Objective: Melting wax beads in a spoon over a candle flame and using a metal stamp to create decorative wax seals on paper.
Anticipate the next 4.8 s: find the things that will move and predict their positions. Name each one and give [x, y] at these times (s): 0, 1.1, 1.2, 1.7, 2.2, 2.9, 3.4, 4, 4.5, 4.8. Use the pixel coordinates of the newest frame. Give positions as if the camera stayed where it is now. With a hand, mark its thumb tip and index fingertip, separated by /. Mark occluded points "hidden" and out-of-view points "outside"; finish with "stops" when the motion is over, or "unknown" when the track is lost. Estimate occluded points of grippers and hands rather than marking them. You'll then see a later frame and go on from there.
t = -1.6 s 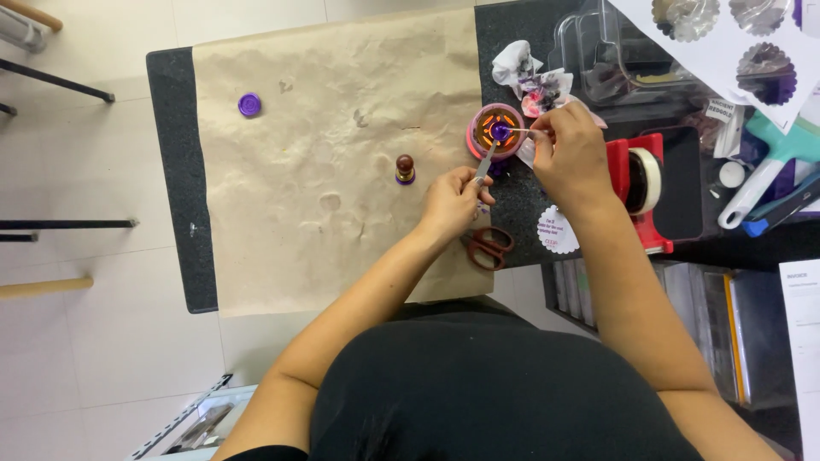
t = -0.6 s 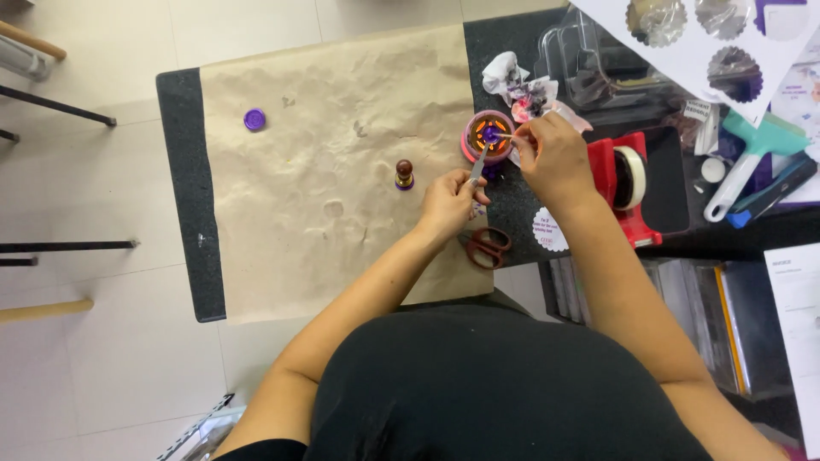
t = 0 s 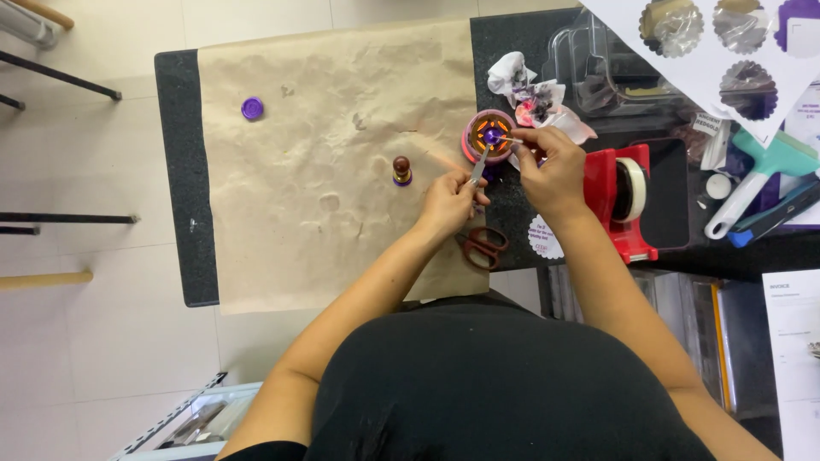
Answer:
right hand: [513, 144]/[512, 133] [502, 135]/[507, 136] [508, 136]/[513, 140] [505, 138]/[510, 140] [510, 133]/[515, 136] [527, 123]/[528, 129] [526, 125]/[526, 131] [513, 132]/[521, 136] stops

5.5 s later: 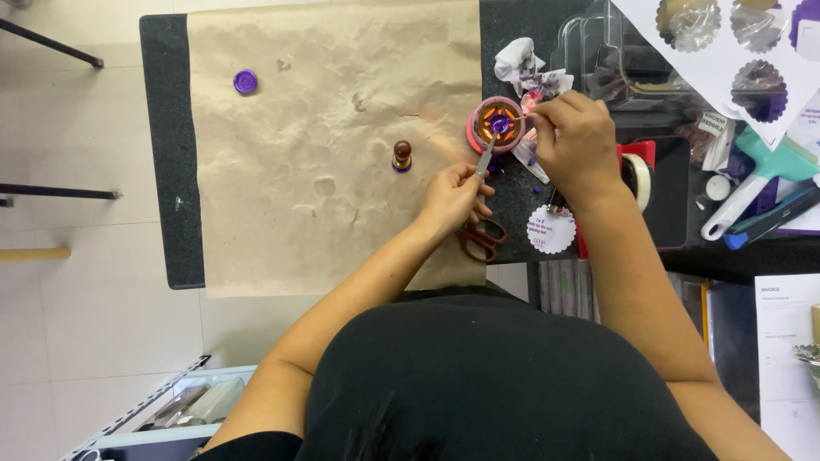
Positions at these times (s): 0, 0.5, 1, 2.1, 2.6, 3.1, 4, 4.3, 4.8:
cotton swab: [525, 117] [525, 117] [512, 126] [519, 118] [519, 118] [511, 126] [512, 125] [512, 126] [512, 119]
right hand: [529, 114]/[533, 118] [533, 114]/[538, 119] [508, 124]/[516, 126] [532, 114]/[535, 122] [531, 113]/[541, 126] [509, 125]/[519, 127] [511, 124]/[521, 128] [514, 124]/[520, 127] [516, 116]/[520, 120]

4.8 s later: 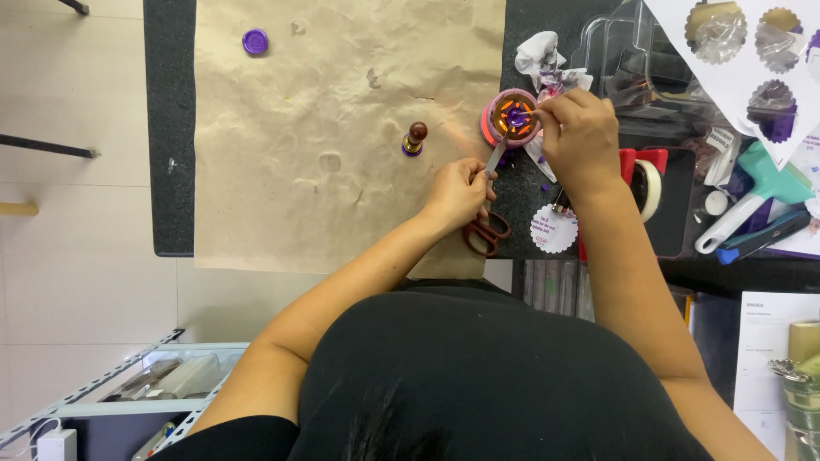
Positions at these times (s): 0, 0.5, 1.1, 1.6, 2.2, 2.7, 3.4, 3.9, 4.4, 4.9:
right hand: [535, 110]/[539, 114] [553, 111]/[556, 116] [552, 107]/[560, 121] [545, 114]/[551, 120] [529, 120]/[538, 124] [543, 114]/[548, 118] [536, 120]/[543, 123] [558, 107]/[564, 119] [542, 115]/[550, 116] [532, 125]/[539, 127]

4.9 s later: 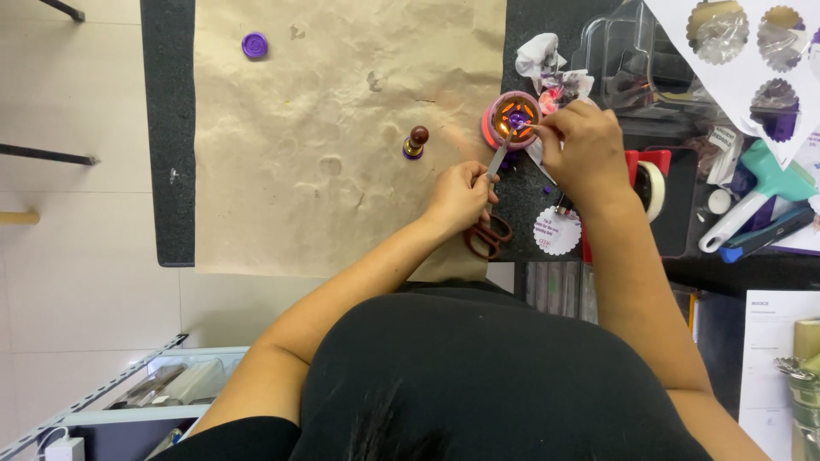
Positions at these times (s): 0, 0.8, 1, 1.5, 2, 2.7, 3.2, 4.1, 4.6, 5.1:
cotton swab: [534, 125] [546, 114] [546, 113] [547, 115] [545, 118] [543, 123] [540, 123] [549, 116] [547, 117] [537, 119]
right hand: [534, 127]/[542, 129] [555, 112]/[562, 123] [555, 111]/[561, 122] [558, 111]/[566, 125] [552, 118]/[561, 125] [549, 124]/[556, 128] [546, 124]/[553, 126] [562, 118]/[566, 122] [557, 119]/[563, 123] [543, 121]/[550, 124]

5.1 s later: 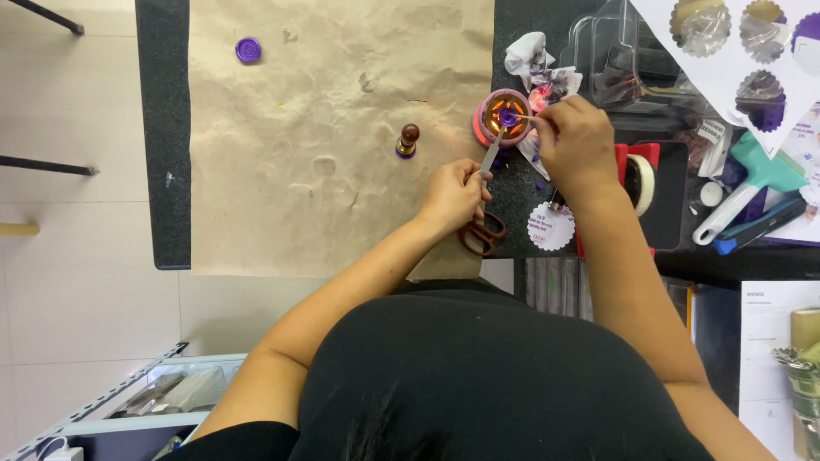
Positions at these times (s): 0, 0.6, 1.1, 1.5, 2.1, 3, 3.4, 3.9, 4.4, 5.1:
metal wax melting spoon: [492, 151] [491, 152] [496, 150] [496, 149] [493, 152] [495, 151] [495, 150] [498, 153] [472, 171] [407, 211]
cotton swab: [527, 117] [526, 122] [534, 119] [526, 129] [529, 130] [525, 137] [528, 142] [526, 140] [495, 188] [487, 191]
left hand: [479, 174]/[488, 177] [477, 172]/[488, 175] [481, 173]/[494, 176] [482, 173]/[495, 176] [480, 175]/[493, 178] [481, 173]/[494, 176] [480, 173]/[493, 176] [485, 177]/[496, 179] [461, 197]/[472, 196] [394, 244]/[407, 243]
right hand: [532, 118]/[540, 121] [529, 121]/[537, 125] [551, 121]/[553, 131] [546, 135]/[536, 151] [548, 138]/[545, 149] [531, 148]/[531, 154] [538, 152]/[528, 162] [534, 147]/[526, 161] [506, 195]/[507, 195] [403, 232]/[404, 229]

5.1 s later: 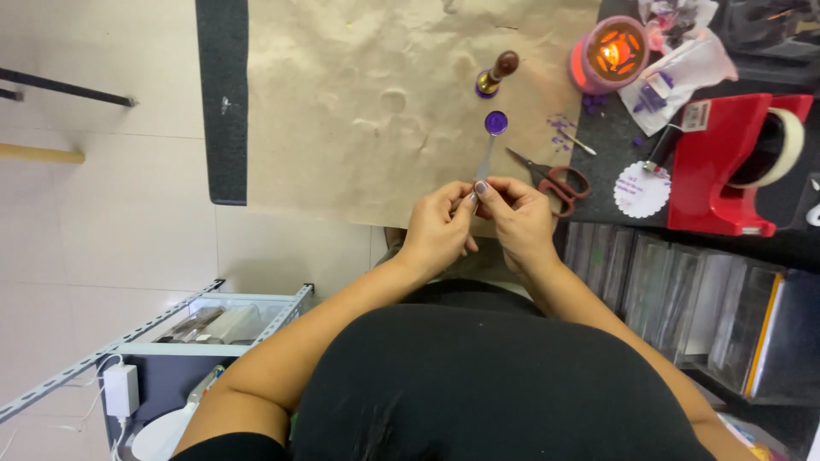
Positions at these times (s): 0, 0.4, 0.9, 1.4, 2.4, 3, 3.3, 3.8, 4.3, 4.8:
metal wax melting spoon: [487, 159] [443, 166] [450, 135] [431, 113] stops
left hand: [471, 195]/[484, 195] [429, 214]/[436, 207] [384, 187]/[383, 180] [425, 164]/[405, 110] [425, 167]/[409, 114] stops
right hand: [478, 183]/[478, 180] [442, 175]/[438, 180] [459, 144]/[450, 147] [441, 119]/[439, 129] [444, 123]/[441, 132] [446, 122]/[445, 130] stops

